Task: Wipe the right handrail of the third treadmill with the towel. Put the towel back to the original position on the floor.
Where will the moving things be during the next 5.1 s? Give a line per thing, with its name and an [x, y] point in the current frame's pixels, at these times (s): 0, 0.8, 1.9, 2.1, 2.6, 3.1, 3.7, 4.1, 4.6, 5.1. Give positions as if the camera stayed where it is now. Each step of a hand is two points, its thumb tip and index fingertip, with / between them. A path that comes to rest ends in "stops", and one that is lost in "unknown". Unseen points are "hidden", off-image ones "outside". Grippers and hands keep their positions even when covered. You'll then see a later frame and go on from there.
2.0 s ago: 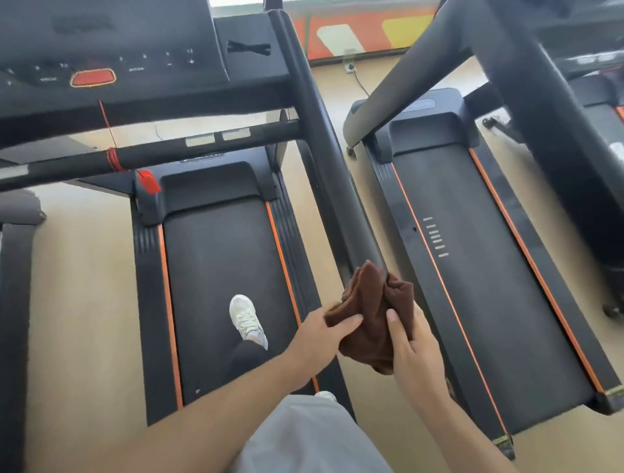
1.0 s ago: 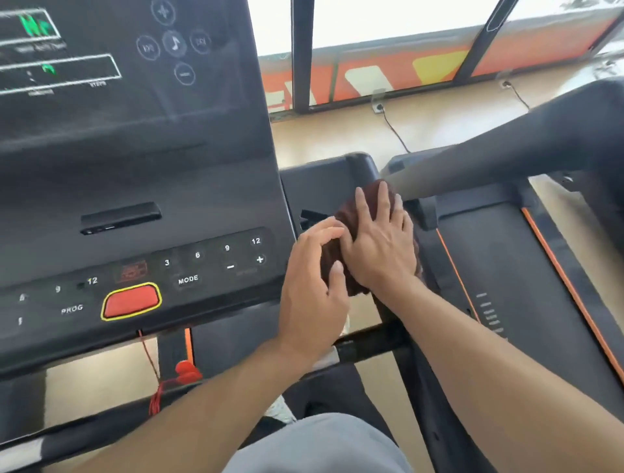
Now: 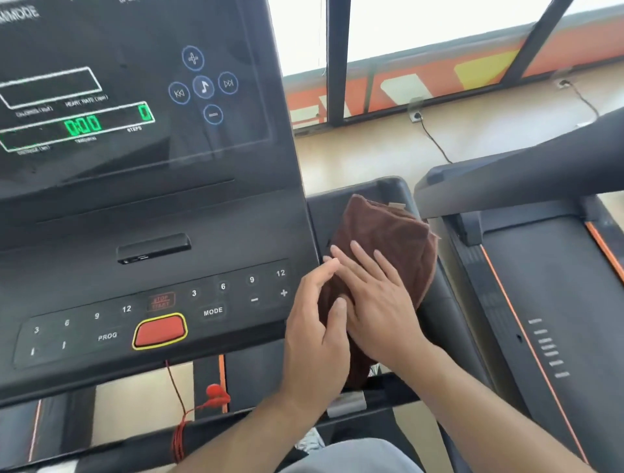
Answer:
brown towel: [382, 261] [383, 253] [455, 397] outside outside outside outside hidden hidden hidden
left hand: [334, 303]/[338, 264] [311, 329]/[314, 311] outside outside outside outside outside unknown
right hand: [343, 288]/[328, 257] [351, 199]/[352, 177] [458, 392]/[462, 374] outside/[494, 447] outside outside outside outside unknown

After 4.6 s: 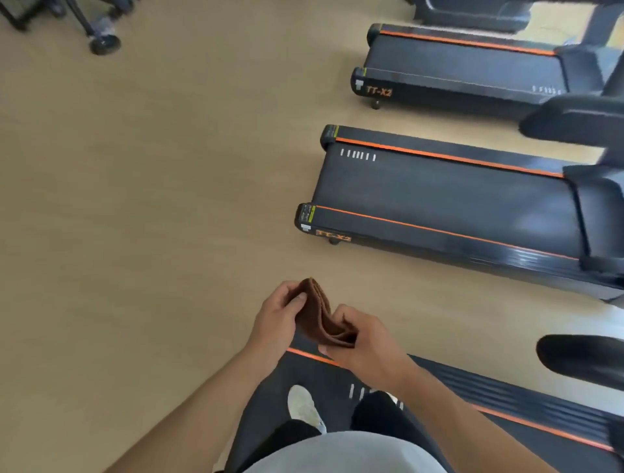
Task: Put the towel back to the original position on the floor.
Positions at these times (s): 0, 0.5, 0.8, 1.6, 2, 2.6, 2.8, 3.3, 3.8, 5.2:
brown towel: [320, 315] [264, 242] [217, 223] [237, 122] [224, 74] outside outside outside outside outside
left hand: [301, 298]/[312, 292] [243, 219]/[259, 228] [187, 204]/[212, 207] [247, 150]/[249, 154] [240, 90]/[234, 84] [259, 14]/[265, 10] outside outside outside outside
right hand: [325, 349]/[336, 341] [275, 255]/[265, 242] [215, 222]/[192, 212] [214, 101]/[226, 97] [212, 61]/[219, 54] outside outside outside outside outside

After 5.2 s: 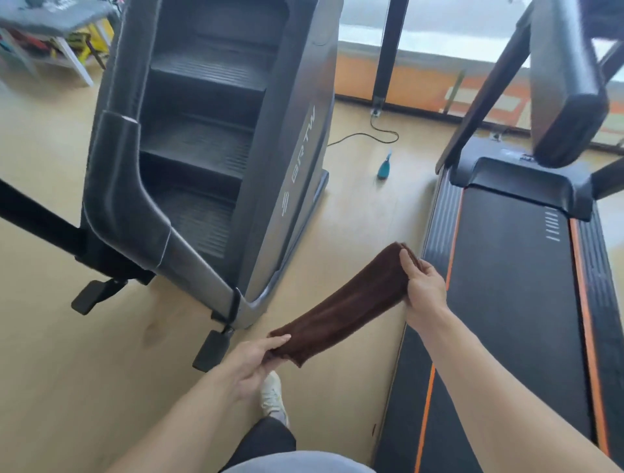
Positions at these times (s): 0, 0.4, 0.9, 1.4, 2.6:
brown towel: [343, 310] [340, 192] [376, 134] [400, 98] [390, 140]
left hand: [290, 343]/[290, 341] [321, 206]/[315, 203] [360, 138]/[357, 139] [380, 99]/[379, 98] [380, 136]/[379, 136]
right hand: [400, 249]/[402, 258] [352, 175]/[357, 172] [391, 122]/[396, 122] [420, 95]/[422, 95] [409, 152]/[412, 156]

